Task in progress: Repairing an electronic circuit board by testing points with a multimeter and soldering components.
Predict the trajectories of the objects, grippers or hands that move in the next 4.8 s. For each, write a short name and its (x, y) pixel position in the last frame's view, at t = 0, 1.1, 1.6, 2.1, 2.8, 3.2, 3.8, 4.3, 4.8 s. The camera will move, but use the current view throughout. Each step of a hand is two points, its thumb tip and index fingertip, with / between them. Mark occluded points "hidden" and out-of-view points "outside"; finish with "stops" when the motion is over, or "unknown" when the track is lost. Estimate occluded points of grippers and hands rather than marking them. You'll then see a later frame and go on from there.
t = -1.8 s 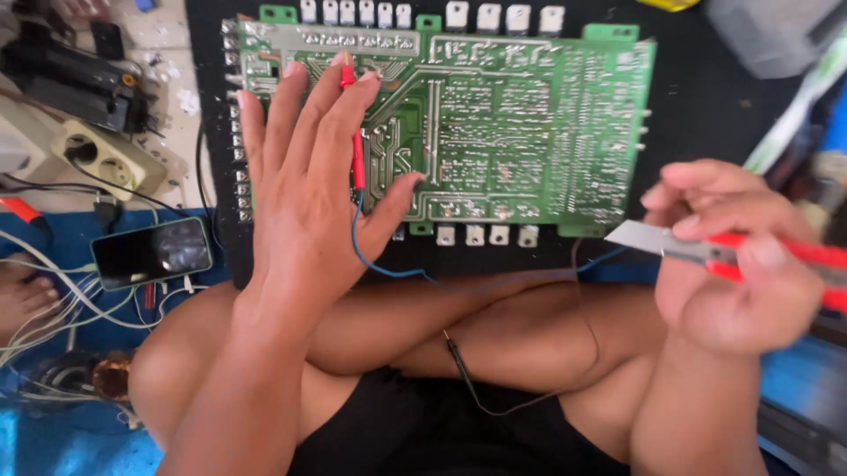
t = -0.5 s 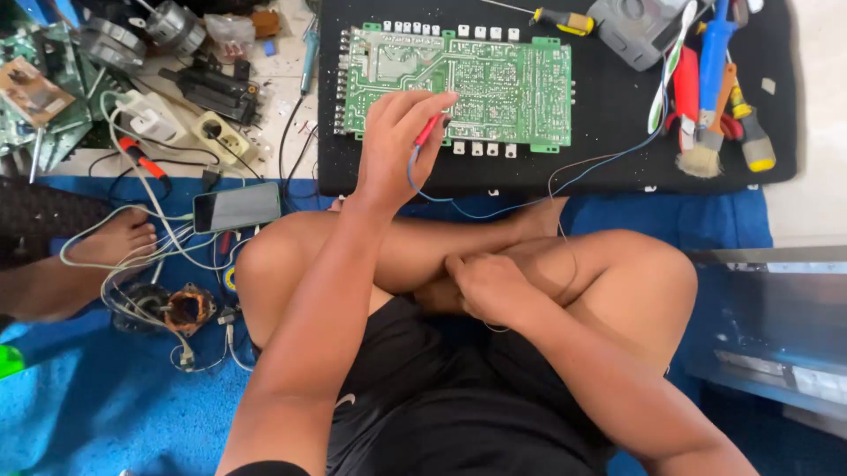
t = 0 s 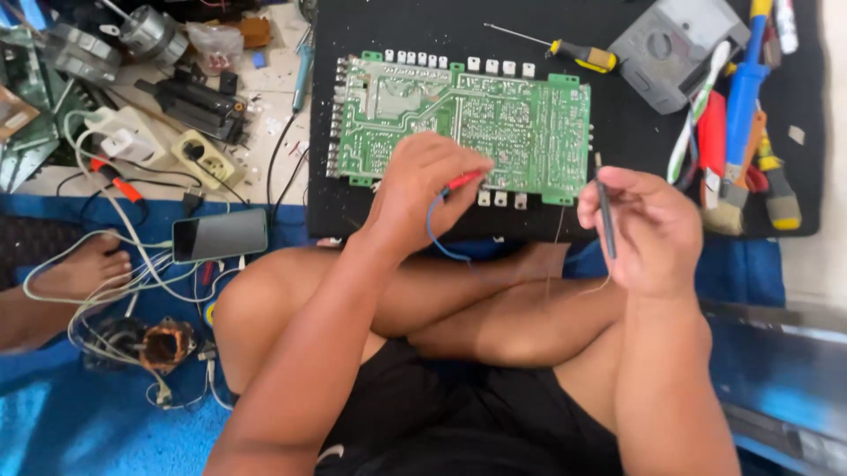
red multimeter probe: (463, 180) (486, 183) stops
black multimeter probe: (605, 216) (564, 214) (564, 214) (562, 210) (561, 211) (562, 212) (559, 215) stops
left hand: (478, 181)/(487, 169) (496, 181)/(501, 170) (496, 178)/(502, 169) (501, 181)/(509, 167) (503, 181)/(512, 169) (502, 182)/(511, 169) (516, 175)/(509, 172) (499, 171)/(498, 176) (500, 171)/(498, 176)
right hand: (615, 214)/(611, 178) (536, 208)/(540, 195) (533, 208)/(537, 194) (538, 204)/(543, 189) (540, 205)/(545, 190) (541, 205)/(546, 189) (535, 204)/(535, 200) (528, 204)/(530, 200) (527, 206)/(530, 201)

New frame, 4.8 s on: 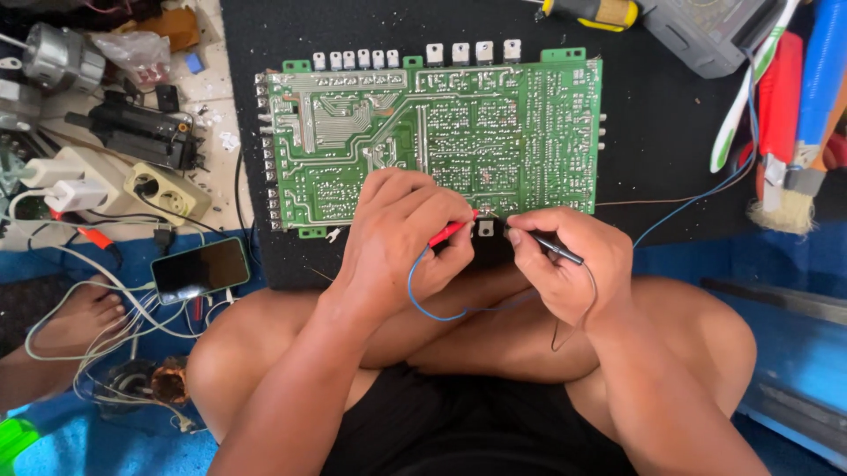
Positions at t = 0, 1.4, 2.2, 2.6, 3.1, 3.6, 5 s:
red multimeter probe: (451, 230) (445, 232) (434, 229) (434, 228) (442, 226) (447, 221) (398, 285)
black multimeter probe: (553, 247) (550, 246) (542, 242) (544, 241) (546, 243) (550, 282) hidden
light blue soldering iron: hidden hidden hidden hidden hidden (187, 155) (199, 24)
left hand: (465, 211)/(463, 220) (468, 210)/(469, 222) (470, 209)/(475, 214) (473, 207)/(475, 212) (471, 214)/(464, 219) (457, 277)/(451, 280) (203, 65)/(200, 62)
right hand: (513, 233)/(517, 225) (512, 230)/(516, 223) (518, 226)/(516, 220) (522, 221)/(517, 219) (509, 238)/(512, 224) (518, 310)/(523, 296) (448, 373)/(442, 357)

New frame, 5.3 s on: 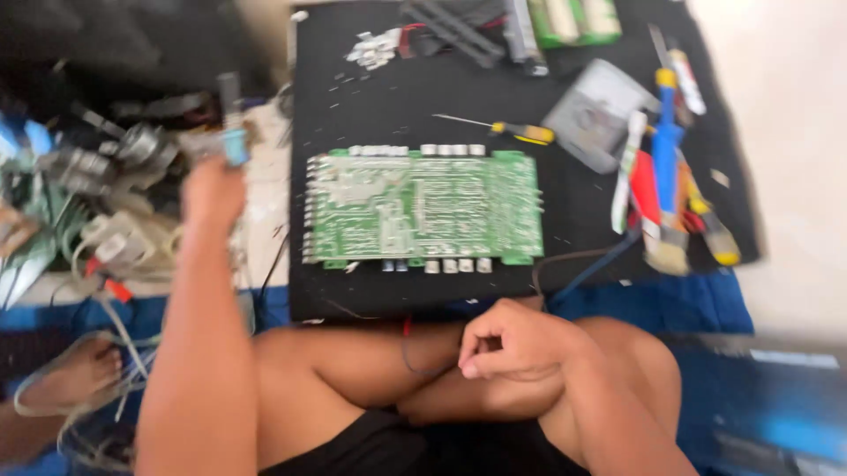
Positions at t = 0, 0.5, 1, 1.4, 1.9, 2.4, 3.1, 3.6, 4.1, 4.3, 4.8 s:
light blue soldering iron: (234, 143) (503, 270) (608, 303) (579, 278) (725, 274) (597, 251) (566, 231) (553, 232) stops
blue and yellow solder spool: (172, 426) (172, 426) (172, 426) (195, 402) (147, 397) (485, 261) stops
left hand: (237, 173)/(236, 175) (479, 326)/(473, 303) (310, 394)/(297, 393) (217, 414)/(188, 388) (129, 395)/(101, 376) (486, 270)/(501, 223) (479, 273)/(488, 240) (477, 258)/(487, 240) (485, 270)/(477, 255) stops
right hand: (467, 375)/(472, 371) (511, 297)/(515, 281) (563, 255)/(561, 243) (581, 293)/(580, 267) (773, 330)/(737, 287) (530, 297)/(581, 268) (514, 268)/(553, 253) (512, 268)/(541, 250) stops

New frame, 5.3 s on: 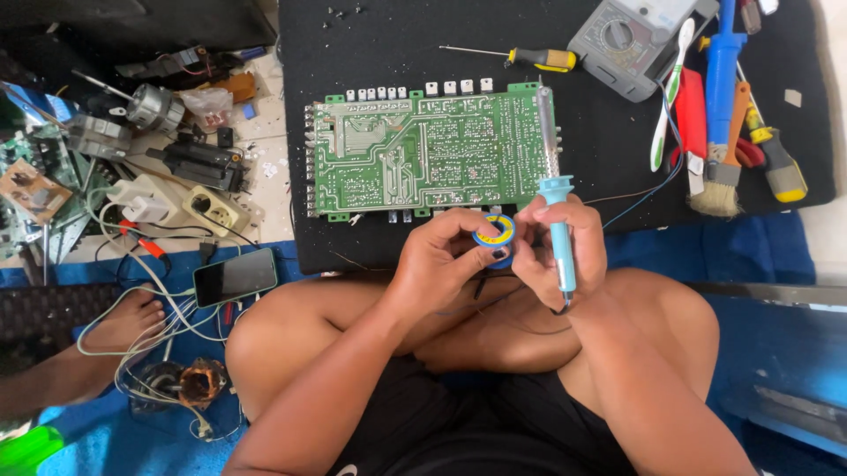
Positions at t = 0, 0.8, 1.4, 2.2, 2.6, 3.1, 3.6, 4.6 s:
light blue soldering iron: (556, 194) (594, 177) (597, 185) (661, 185) (601, 189) (526, 219) (555, 219) (553, 234)
blue and yellow solder spool: (495, 238) (415, 223) (315, 196) (356, 199) (395, 219) (445, 256) (407, 229) (389, 226)
left hand: (502, 251)/(495, 236) (438, 228)/(406, 233) (323, 182)/(287, 186) (387, 205)/(358, 195) (417, 231)/(392, 214) (460, 277)/(439, 252) (431, 237)/(396, 230) (408, 223)/(383, 221)
right hand: (515, 236)/(544, 215) (547, 205)/(569, 200) (557, 221)/(588, 197) (748, 215)/(703, 183) (627, 230)/(627, 206) (501, 270)/(534, 230) (540, 264)/(566, 236) (582, 240)/(579, 226)

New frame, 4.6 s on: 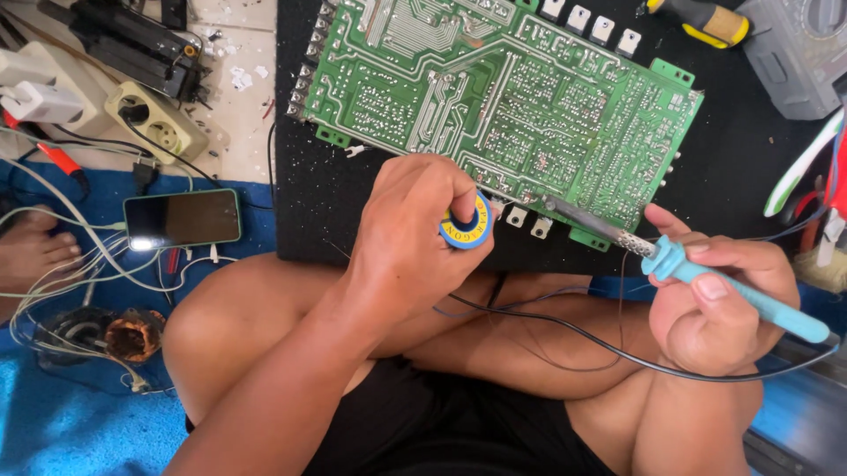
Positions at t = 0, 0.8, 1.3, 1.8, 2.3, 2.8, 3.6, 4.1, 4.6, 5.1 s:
light blue soldering iron: (668, 260) (660, 259) (660, 255) (661, 253) (664, 252) (658, 249) (657, 249) (666, 247) (655, 248) (654, 247)
right hand: (712, 282)/(712, 261) (706, 276)/(700, 261) (708, 271)/(699, 258) (711, 270)/(700, 256) (717, 269)/(706, 255) (712, 266)/(697, 251) (707, 264)/(697, 252) (719, 265)/(708, 252) (709, 263)/(694, 248) (704, 263)/(693, 250)

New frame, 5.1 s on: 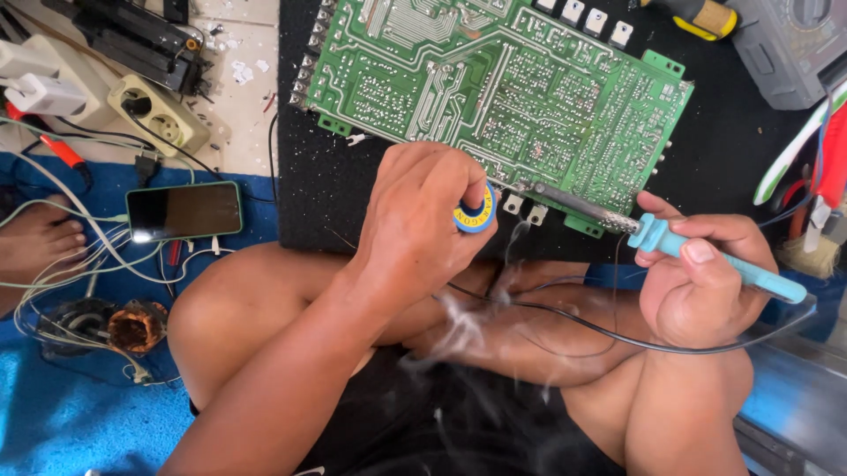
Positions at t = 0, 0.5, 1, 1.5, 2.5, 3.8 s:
green circuit board: (491, 98) (491, 98) (491, 98) (491, 98) (491, 98) (512, 103)
light blue soldering iron: (651, 234) (657, 235) (651, 234) (668, 235) (757, 222) (759, 198)
blue and yellow solder spool: (472, 206) (473, 205) (477, 207) (473, 205) (394, 172) (419, 235)
left hand: (483, 210)/(471, 201) (481, 206)/(470, 200) (484, 209)/(479, 197) (486, 207)/(475, 201) (437, 204)/(425, 174) (326, 122)/(311, 70)
right hand: (700, 249)/(690, 237) (709, 251)/(698, 238) (700, 249)/(690, 237) (719, 253)/(713, 240) (802, 250)/(792, 228) (784, 230)/(764, 220)

